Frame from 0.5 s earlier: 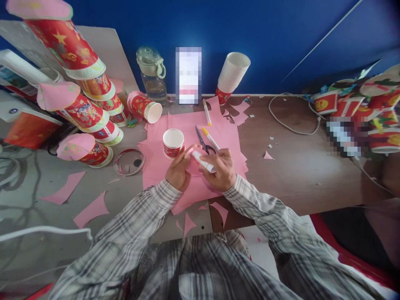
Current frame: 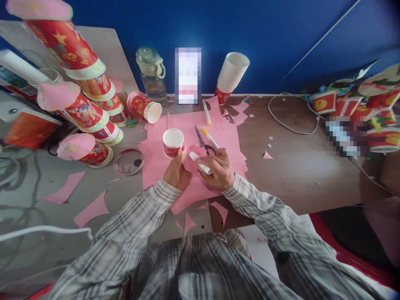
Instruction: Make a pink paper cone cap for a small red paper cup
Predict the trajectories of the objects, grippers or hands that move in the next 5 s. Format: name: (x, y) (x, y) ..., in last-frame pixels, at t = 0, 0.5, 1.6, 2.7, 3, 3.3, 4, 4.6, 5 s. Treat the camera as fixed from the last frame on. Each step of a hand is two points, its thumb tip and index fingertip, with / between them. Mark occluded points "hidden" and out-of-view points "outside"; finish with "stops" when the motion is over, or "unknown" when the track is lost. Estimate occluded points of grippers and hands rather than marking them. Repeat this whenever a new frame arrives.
white glue stick: (200, 163) (205, 159) (203, 160) (204, 156) (206, 155) (205, 155) (215, 143) (201, 162) (202, 158)
left hand: (184, 148)/(194, 145) (187, 153)/(190, 150) (193, 154)/(192, 152) (192, 152)/(196, 148) (194, 152)/(196, 149) (191, 150)/(194, 145) (197, 158)/(197, 146) (193, 156)/(193, 145) (192, 156)/(193, 147)
right hand: (198, 164)/(193, 162) (205, 160)/(197, 156) (200, 162)/(194, 160) (200, 159)/(195, 156) (201, 157)/(197, 153) (202, 157)/(198, 153) (203, 154)/(206, 139) (198, 166)/(191, 156) (200, 159)/(195, 152)

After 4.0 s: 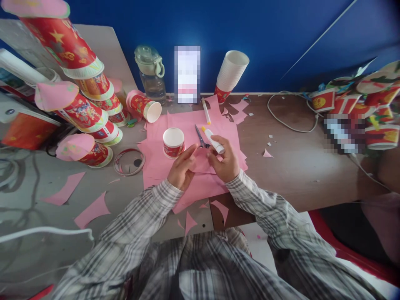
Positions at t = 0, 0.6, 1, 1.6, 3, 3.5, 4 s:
white glue stick: (214, 142) (201, 160) (202, 156) (200, 160) (212, 142) (198, 159) (201, 155)
right hand: (203, 153)/(206, 138) (198, 165)/(191, 155) (200, 158)/(195, 151) (197, 162)/(190, 156) (205, 155)/(203, 141) (198, 162)/(188, 158) (198, 159)/(191, 155)

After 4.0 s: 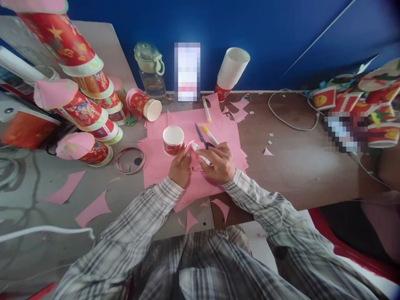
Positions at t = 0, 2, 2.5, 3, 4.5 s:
white glue stick: (202, 154) (196, 161) (203, 152) (199, 158) (208, 144)
right hand: (198, 157)/(192, 154) (196, 161)/(189, 159) (198, 157)/(191, 152) (196, 157)/(191, 154) (202, 148)/(200, 147)

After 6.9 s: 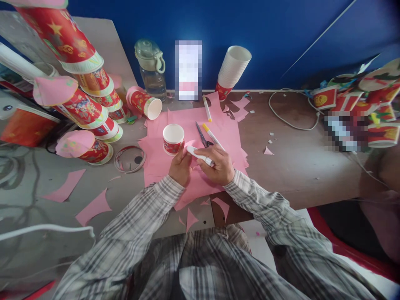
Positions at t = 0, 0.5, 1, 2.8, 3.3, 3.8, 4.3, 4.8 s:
white glue stick: (200, 156) (205, 148) (200, 154) (201, 154) (201, 153) (203, 150) stops
right hand: (195, 159)/(190, 155) (198, 154)/(192, 150) (194, 158)/(190, 154) (197, 157)/(191, 152) (197, 155)/(191, 151) (199, 152)/(193, 147) stops

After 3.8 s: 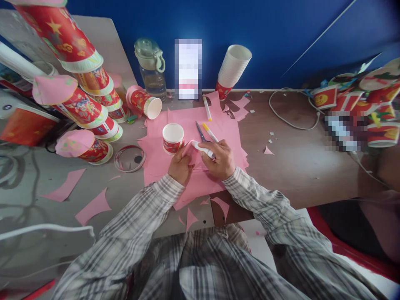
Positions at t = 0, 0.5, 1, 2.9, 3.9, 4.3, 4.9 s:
white glue stick: (203, 149) (202, 150) (203, 148) (199, 156) (205, 150) (203, 149) (210, 137)
right hand: (199, 152)/(193, 146) (197, 152)/(192, 147) (198, 151)/(194, 145) (195, 159)/(187, 153) (198, 153)/(193, 148) (198, 151)/(194, 146) (204, 147)/(204, 131)

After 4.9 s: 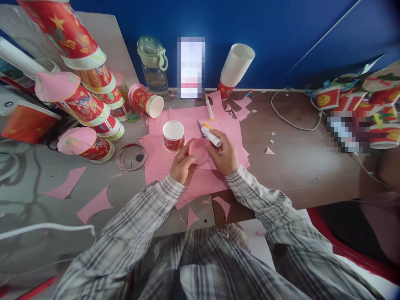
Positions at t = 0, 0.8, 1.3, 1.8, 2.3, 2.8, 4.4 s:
white glue stick: (211, 137) (211, 151) (215, 144) (216, 141) (215, 146) (213, 148) (221, 141)
left hand: (198, 155)/(195, 139) (192, 150)/(192, 143) (194, 150)/(195, 145) (198, 152)/(199, 148) (196, 151)/(194, 145) (198, 151)/(194, 146) (194, 149)/(195, 141)
right hand: (205, 147)/(206, 130) (205, 156)/(201, 147) (213, 141)/(211, 140) (216, 138)/(213, 140) (211, 147)/(209, 145) (209, 151)/(206, 148) (215, 147)/(214, 137)

